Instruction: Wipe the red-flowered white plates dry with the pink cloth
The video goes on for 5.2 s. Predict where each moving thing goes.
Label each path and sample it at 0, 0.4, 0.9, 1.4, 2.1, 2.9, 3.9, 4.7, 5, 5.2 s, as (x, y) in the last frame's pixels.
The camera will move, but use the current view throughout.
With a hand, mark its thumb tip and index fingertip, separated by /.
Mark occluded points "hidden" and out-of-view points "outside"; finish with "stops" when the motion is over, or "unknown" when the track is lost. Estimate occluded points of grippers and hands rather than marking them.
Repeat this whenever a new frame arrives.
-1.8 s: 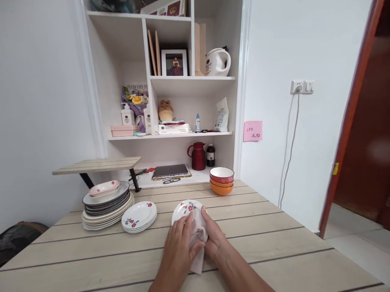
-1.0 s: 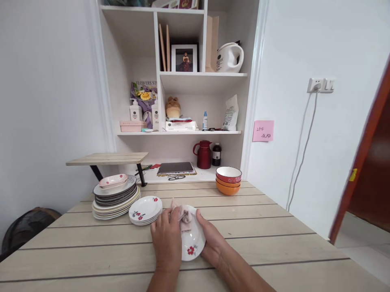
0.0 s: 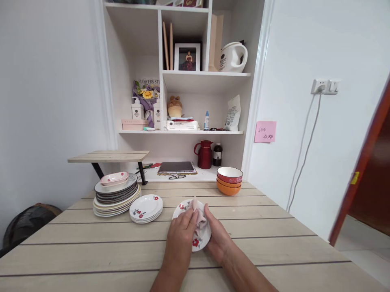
red-flowered white plate: (192, 225) (189, 227) (189, 224) (198, 215) (198, 216) (198, 216) (190, 225) (195, 218) (191, 221) (185, 228)
pink cloth: (197, 217) (179, 213) (197, 218) (191, 214) (193, 217) (200, 221) (200, 222) (200, 216) (192, 211) (185, 208)
left hand: (190, 223)/(197, 212) (178, 217)/(180, 206) (190, 224)/(198, 212) (187, 224)/(193, 214) (188, 225)/(193, 214) (191, 226)/(197, 215) (189, 228)/(195, 206) (195, 225)/(197, 208) (190, 227)/(204, 213) (182, 221)/(192, 205)
right hand: (203, 204)/(188, 209) (198, 207)/(188, 209) (200, 206)/(189, 209) (209, 202)/(195, 203) (208, 202)/(194, 203) (209, 202)/(194, 203) (200, 206)/(186, 209) (206, 202)/(193, 203) (206, 202)/(187, 206) (199, 205)/(183, 205)

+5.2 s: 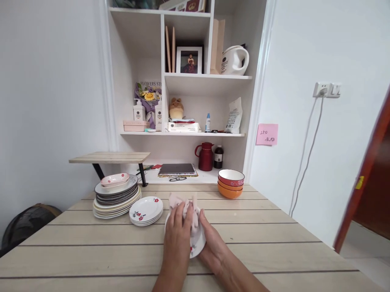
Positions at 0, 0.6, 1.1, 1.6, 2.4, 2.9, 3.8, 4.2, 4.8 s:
red-flowered white plate: (186, 231) (192, 224) (199, 219) (200, 218) (192, 224) (199, 218) (187, 228) (196, 218) (194, 223)
pink cloth: (186, 210) (202, 222) (192, 219) (194, 220) (195, 214) (192, 217) (190, 219) (199, 224) (186, 215)
left hand: (183, 224)/(193, 207) (197, 232)/(208, 222) (185, 230)/(194, 218) (201, 232)/(202, 221) (201, 234)/(208, 226) (198, 231)/(202, 222) (192, 224)/(195, 212) (200, 231)/(201, 224) (186, 220)/(185, 214)
right hand: (199, 208)/(184, 208) (207, 206)/(191, 211) (213, 203)/(193, 204) (213, 202)/(195, 205) (206, 205)/(192, 209) (211, 202)/(193, 206) (199, 207)/(186, 210) (209, 203)/(193, 207) (207, 205)/(189, 207)

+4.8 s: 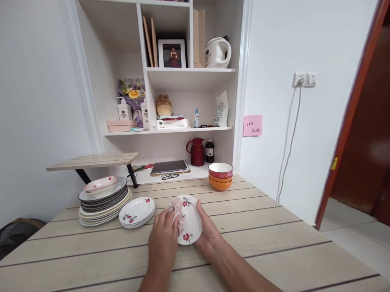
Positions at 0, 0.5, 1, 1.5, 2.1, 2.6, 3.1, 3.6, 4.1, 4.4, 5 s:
red-flowered white plate: (185, 220) (177, 228) (183, 220) (184, 220) (182, 220) (186, 215) (179, 226) (180, 222) (188, 215) (182, 219) (182, 217)
pink cloth: (177, 213) (175, 213) (189, 223) (183, 215) (185, 213) (194, 223) (183, 213) (192, 219) (194, 220) (193, 219) (190, 219)
left hand: (177, 219)/(175, 212) (173, 214)/(173, 209) (192, 229)/(195, 223) (185, 221)/(175, 202) (184, 224)/(182, 204) (189, 231)/(199, 227) (175, 221)/(183, 204) (184, 232)/(198, 218) (184, 232)/(194, 218) (180, 236)/(188, 206) (192, 232)/(192, 210)
right hand: (196, 200)/(179, 204) (186, 204)/(175, 209) (194, 202)/(181, 211) (196, 200)/(179, 204) (193, 200)/(182, 204) (198, 197)/(181, 207) (192, 201)/(174, 207) (194, 200)/(181, 213) (202, 197)/(185, 206) (197, 198)/(182, 204) (197, 199)/(182, 206)

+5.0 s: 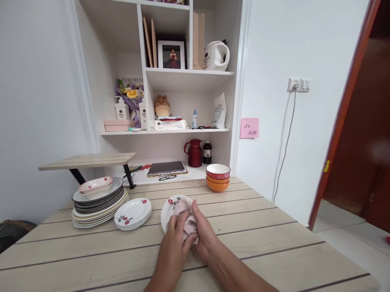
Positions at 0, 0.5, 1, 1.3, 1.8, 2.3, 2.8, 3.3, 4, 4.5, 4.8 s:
red-flowered white plate: (179, 219) (173, 229) (183, 217) (176, 228) (180, 224) (186, 216) (183, 217) (183, 219) (182, 220) (174, 232) (184, 219)
pink cloth: (187, 221) (182, 215) (173, 212) (180, 212) (176, 211) (191, 221) (184, 214) (182, 213) (182, 221) (168, 213) (184, 216)
left hand: (189, 234)/(189, 211) (178, 226)/(183, 207) (169, 225)/(175, 214) (175, 227)/(183, 209) (173, 225)/(178, 213) (188, 237)/(197, 230) (182, 230)/(190, 220) (179, 225)/(180, 209) (185, 232)/(193, 229) (165, 223)/(172, 213) (181, 232)/(189, 223)
right hand: (194, 200)/(179, 207) (189, 204)/(171, 210) (196, 198)/(177, 201) (190, 202)/(173, 209) (190, 201)/(174, 206) (197, 199)/(183, 207) (196, 198)/(180, 204) (194, 200)/(178, 203) (193, 200)/(177, 207) (183, 206)/(168, 211) (194, 200)/(178, 206)

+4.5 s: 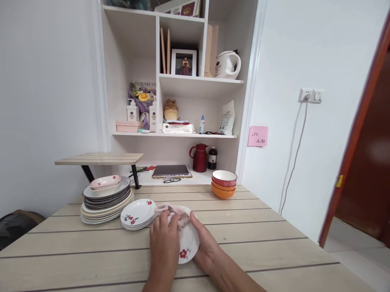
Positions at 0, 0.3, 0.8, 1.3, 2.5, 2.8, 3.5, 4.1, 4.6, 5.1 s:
red-flowered white plate: (180, 234) (190, 223) (186, 227) (182, 232) (185, 226) (181, 231) (180, 234) (190, 223) (194, 219) (198, 215)
pink cloth: (174, 215) (190, 220) (177, 216) (182, 217) (191, 222) (177, 216) (178, 217) (182, 219) (179, 219) (186, 227)
left hand: (171, 226)/(178, 216) (186, 236)/(195, 228) (173, 228)/(181, 219) (177, 229)/(186, 223) (188, 236)/(199, 229) (170, 225)/(179, 219) (174, 226)/(182, 217) (178, 231)/(188, 224) (173, 222)/(180, 218) (183, 229)/(189, 224)
right hand: (190, 210)/(174, 214) (201, 204)/(184, 209) (197, 206)/(180, 210) (192, 209)/(178, 214) (196, 208)/(184, 212) (191, 209)/(177, 212) (190, 210)/(177, 212) (199, 207)/(187, 208) (203, 205)/(191, 205) (209, 202)/(198, 199)

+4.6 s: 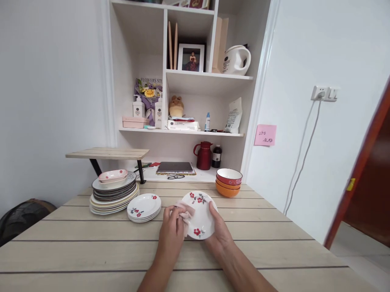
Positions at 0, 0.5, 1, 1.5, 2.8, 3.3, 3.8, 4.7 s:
red-flowered white plate: (199, 215) (203, 211) (194, 217) (200, 213) (189, 220) (193, 218) (190, 222) (191, 217)
pink cloth: (183, 214) (191, 221) (167, 206) (182, 207) (200, 220) (187, 216) (180, 209) (204, 228)
left hand: (178, 217)/(185, 213) (187, 223)/(194, 220) (166, 210)/(171, 203) (183, 219)/(188, 208) (199, 230)/(205, 225) (186, 223)/(191, 221) (178, 218)/(180, 213) (198, 232)/(207, 228)
right hand: (208, 202)/(196, 201) (214, 199)/(203, 196) (205, 202)/(195, 202) (211, 199)/(198, 197) (207, 201)/(192, 210) (207, 202)/(189, 203) (203, 202)/(187, 204) (205, 201)/(190, 208)

